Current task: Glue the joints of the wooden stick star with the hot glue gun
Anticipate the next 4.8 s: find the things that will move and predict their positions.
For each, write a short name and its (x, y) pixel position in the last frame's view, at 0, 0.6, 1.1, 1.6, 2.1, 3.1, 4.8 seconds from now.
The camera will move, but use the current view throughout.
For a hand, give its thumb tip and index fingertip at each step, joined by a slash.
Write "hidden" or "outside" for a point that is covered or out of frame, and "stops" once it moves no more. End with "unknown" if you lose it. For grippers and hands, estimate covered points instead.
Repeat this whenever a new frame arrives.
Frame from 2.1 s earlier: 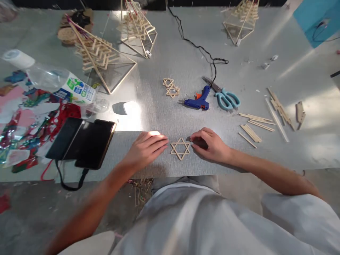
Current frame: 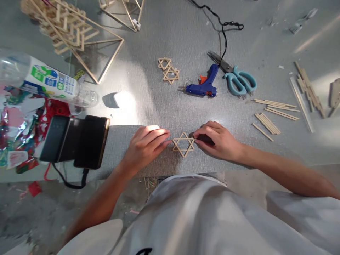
blue hot glue gun: (203, 89) (203, 89) (201, 89) (203, 82) (216, 105) hidden hidden
left hand: (168, 141)/(171, 134) (169, 141)/(172, 135) (162, 138)/(165, 132) (156, 135)/(157, 128) (155, 131)/(157, 125) (173, 172)/(184, 155) (173, 163)/(185, 151)
right hand: (196, 140)/(195, 137) (199, 141)/(197, 137) (217, 77)/(202, 77) (210, 84)/(200, 74) (220, 108)/(211, 96) unknown

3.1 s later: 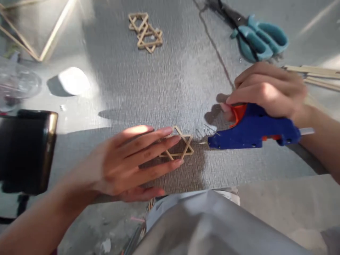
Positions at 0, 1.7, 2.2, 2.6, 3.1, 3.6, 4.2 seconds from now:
left hand: (162, 191)/(178, 162) (163, 175)/(180, 157) (163, 175)/(181, 156) (164, 175)/(182, 157) (168, 174)/(182, 158) stops

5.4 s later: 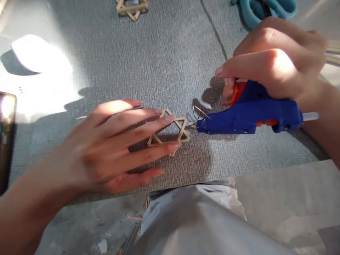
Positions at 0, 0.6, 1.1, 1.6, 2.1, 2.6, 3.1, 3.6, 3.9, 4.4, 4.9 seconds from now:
blue hot glue gun: (251, 113) (250, 116) (248, 122) (249, 121) (249, 118) (248, 118) (255, 110) (246, 116) stops
right hand: (225, 79)/(206, 72) (231, 74)/(208, 72) (226, 79)/(209, 82) (228, 83)/(207, 80) (227, 76)/(208, 77) (225, 80)/(209, 79) (230, 79)/(217, 73) (217, 83)/(209, 76) (221, 85)/(210, 74) (218, 84)/(208, 75) (214, 86)/(213, 76)

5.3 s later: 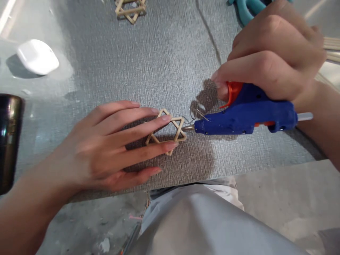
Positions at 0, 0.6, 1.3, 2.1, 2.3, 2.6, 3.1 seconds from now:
blue hot glue gun: (246, 114) (244, 119) (251, 114) (256, 74) (260, 98) (253, 109) (246, 113)
right hand: (216, 90)/(205, 77) (221, 88)/(213, 82) (220, 88)/(214, 83) (215, 71)/(226, 59) (215, 81)/(223, 79) (214, 85)/(218, 86) (211, 89)/(211, 88)

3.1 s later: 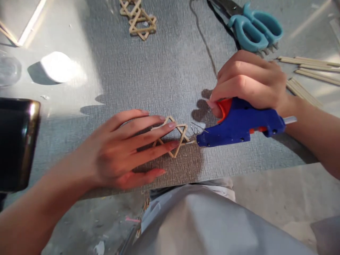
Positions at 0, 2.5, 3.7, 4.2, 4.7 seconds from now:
blue hot glue gun: (240, 124) (232, 135) (234, 134) (232, 137) hidden
right hand: (211, 101)/(211, 101) (215, 100)/(219, 96) (222, 109)/(216, 102) (217, 106)/(215, 103) unknown

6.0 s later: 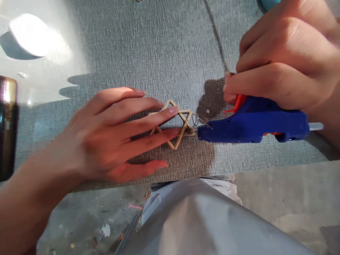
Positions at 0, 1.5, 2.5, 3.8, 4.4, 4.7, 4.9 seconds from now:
blue hot glue gun: (254, 123) (291, 54) (239, 43) stops
left hand: (163, 160)/(178, 130) (165, 159)/(176, 133) (166, 147)/(176, 98) (153, 143)/(129, 45) (149, 142)/(159, 67) (151, 131)/(142, 37) (154, 122)/(133, 3)
right hand: (237, 87)/(222, 84) outside (178, 158)/(202, 83) (200, 156)/(225, 94) (226, 157)/(222, 130) (208, 158)/(200, 128) (201, 165)/(187, 141)

